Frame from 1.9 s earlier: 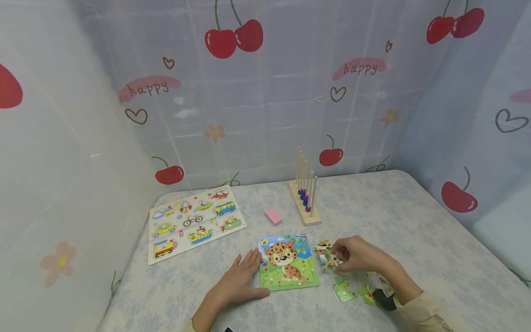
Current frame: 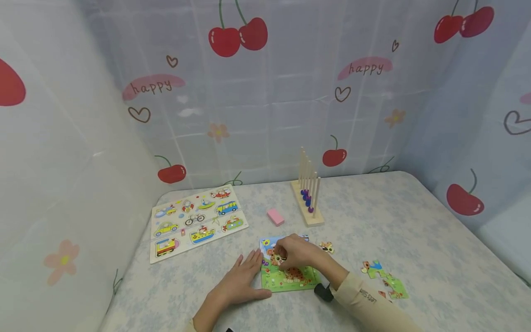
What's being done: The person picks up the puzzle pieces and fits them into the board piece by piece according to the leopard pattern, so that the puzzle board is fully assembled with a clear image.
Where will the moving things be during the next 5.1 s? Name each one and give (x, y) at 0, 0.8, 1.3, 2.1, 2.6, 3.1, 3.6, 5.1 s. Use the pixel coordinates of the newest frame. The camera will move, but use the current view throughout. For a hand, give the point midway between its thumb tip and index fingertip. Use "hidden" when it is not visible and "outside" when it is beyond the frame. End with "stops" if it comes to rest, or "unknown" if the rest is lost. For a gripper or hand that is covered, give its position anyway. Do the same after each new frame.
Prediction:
leopard face puzzle piece: (327, 247) (327, 247) (327, 247) (325, 249) (324, 249) (324, 249) (325, 248) (288, 254)
right hand: (279, 263) (280, 264) (287, 257) (324, 252) (328, 252) (328, 252) (328, 251) (293, 256)

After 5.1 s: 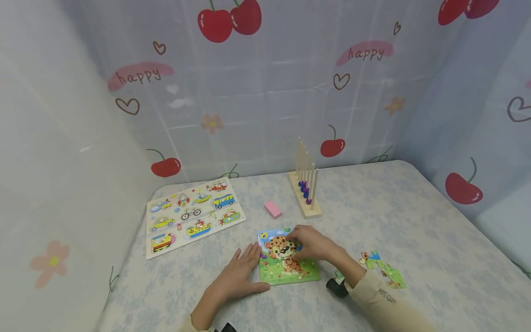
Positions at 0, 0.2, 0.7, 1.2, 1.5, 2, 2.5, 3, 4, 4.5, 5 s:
right hand: (291, 250) (289, 251) (288, 252) (286, 253) (287, 254) (308, 249) (340, 252) (363, 254) (377, 260) (378, 262) (373, 257)

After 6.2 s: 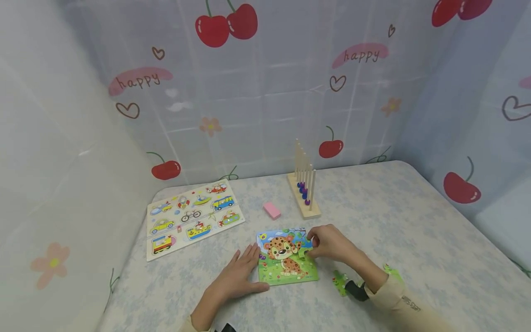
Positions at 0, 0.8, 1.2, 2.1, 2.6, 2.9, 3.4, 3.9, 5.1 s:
right hand: (310, 248) (304, 252) (305, 251) (308, 253) (325, 258) (338, 271) (344, 284) (345, 285) (341, 274)

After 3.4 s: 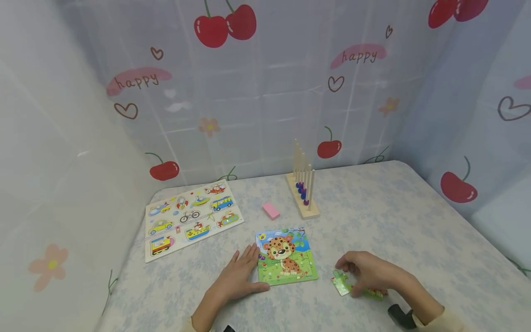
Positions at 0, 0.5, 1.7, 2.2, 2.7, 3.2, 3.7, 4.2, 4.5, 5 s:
green grass corner puzzle piece: (341, 283) (342, 284) (337, 272) (335, 270) (330, 267) (307, 263) (276, 265) (271, 268) (269, 270) (268, 271)
right hand: (344, 283) (345, 284) (340, 273) (338, 272) (333, 268) (312, 264) (283, 267) (277, 269) (276, 271) (275, 273)

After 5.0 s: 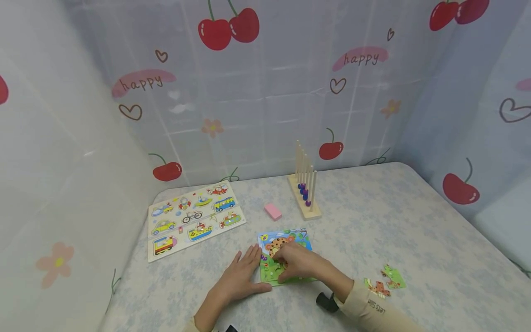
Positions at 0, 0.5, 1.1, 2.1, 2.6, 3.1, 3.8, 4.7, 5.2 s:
leopard body puzzle piece: (377, 289) (377, 289) (377, 289) (377, 289) (377, 289) (371, 281) (373, 285) (372, 278) (366, 277)
right hand: (277, 274) (277, 272) (276, 265) (317, 268) (357, 282) (373, 287) (379, 293) (377, 286) (370, 283)

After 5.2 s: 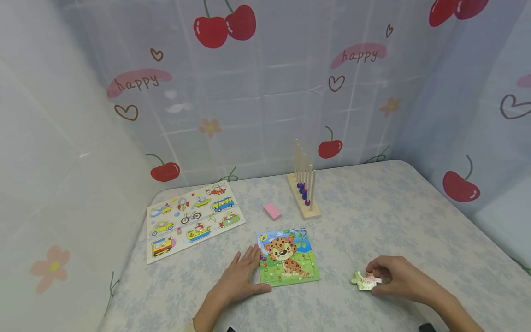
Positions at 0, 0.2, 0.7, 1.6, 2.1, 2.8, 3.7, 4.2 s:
leopard body puzzle piece: (366, 280) (360, 278) (331, 268) (292, 267) stops
right hand: (370, 283) (364, 280) (334, 269) (296, 269) (293, 271) (294, 270) stops

